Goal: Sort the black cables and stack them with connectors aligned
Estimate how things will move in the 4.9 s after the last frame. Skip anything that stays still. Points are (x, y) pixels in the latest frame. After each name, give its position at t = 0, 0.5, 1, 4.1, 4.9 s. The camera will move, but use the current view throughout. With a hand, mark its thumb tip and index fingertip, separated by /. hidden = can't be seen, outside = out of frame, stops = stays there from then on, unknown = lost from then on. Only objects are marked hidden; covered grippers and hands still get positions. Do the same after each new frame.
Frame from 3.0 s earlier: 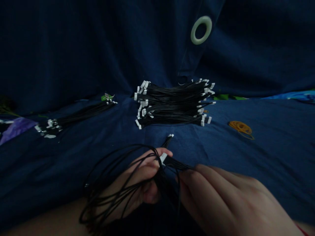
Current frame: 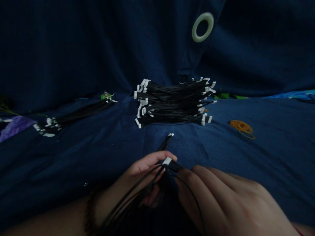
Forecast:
black cable bunch with white connector: (166, 173) (165, 164) (162, 171) (161, 190) (165, 194)
left hand: (168, 166)/(176, 159) (155, 156)/(161, 145) (156, 162)/(162, 144) (161, 180)/(174, 166) (163, 182)/(175, 170)

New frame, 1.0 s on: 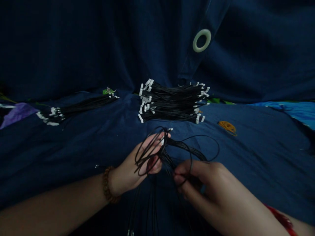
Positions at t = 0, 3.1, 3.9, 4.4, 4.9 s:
black cable bunch with white connector: (166, 152) (167, 163) stops
left hand: (162, 145)/(165, 134) (167, 155)/(175, 149) (170, 156)/(176, 152) (169, 155)/(177, 151) (168, 153)/(176, 149)
right hand: (181, 179)/(173, 184) (204, 181)/(206, 194) (205, 181)/(207, 196) (203, 181)/(206, 197) (202, 180)/(206, 200)

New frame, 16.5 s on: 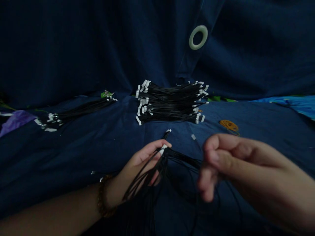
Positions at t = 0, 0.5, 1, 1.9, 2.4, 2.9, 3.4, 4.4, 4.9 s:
black cable bunch with white connector: (166, 164) (168, 173) (168, 173) (163, 156) (165, 161) (166, 158) (160, 161) (166, 169) (166, 169)
right hand: (212, 149)/(213, 164) (193, 184)/(194, 195) (191, 183)/(192, 196) (192, 189)/(184, 202) (166, 185)/(166, 189) (233, 117)/(225, 124) (190, 176)/(192, 184) (195, 181)/(189, 186) (194, 185)/(191, 192)

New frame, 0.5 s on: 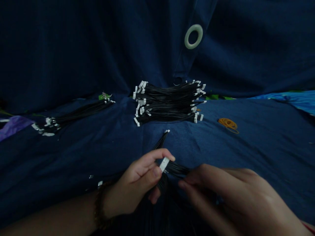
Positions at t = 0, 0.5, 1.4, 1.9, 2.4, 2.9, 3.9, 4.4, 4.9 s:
black cable bunch with white connector: (166, 175) (166, 175) (161, 158) (163, 163) (164, 160) (158, 163) (164, 172) stops
right hand: (191, 185)/(193, 197) (189, 185)/(190, 198) (191, 190)/(183, 204) (164, 188)/(164, 192) (229, 116)/(221, 124) (187, 177)/(190, 186) (193, 183)/(187, 188) (192, 187)/(189, 194) (201, 191)/(179, 184)

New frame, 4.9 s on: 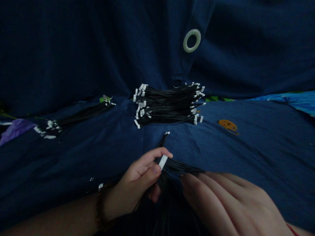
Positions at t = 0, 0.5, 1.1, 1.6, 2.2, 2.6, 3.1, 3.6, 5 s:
black cable bunch with white connector: (165, 173) (168, 173) (168, 171) (162, 158) (162, 170) (165, 178) (165, 177) (170, 182) (153, 149)
left hand: (161, 164)/(169, 156) (164, 162)/(170, 156) (165, 157)/(169, 153) (155, 148)/(155, 141) (156, 157)/(162, 147) (162, 168)/(169, 158) (164, 169)/(170, 159) (166, 175)/(173, 165) (152, 149)/(146, 140)
right hand: (200, 192)/(179, 186) (199, 194)/(182, 195) (200, 179)/(193, 179) (182, 225)/(186, 234) (195, 172)/(196, 175) (194, 189)/(189, 201) (194, 190)/(193, 204) (191, 190)/(190, 203) (141, 180)/(142, 139)

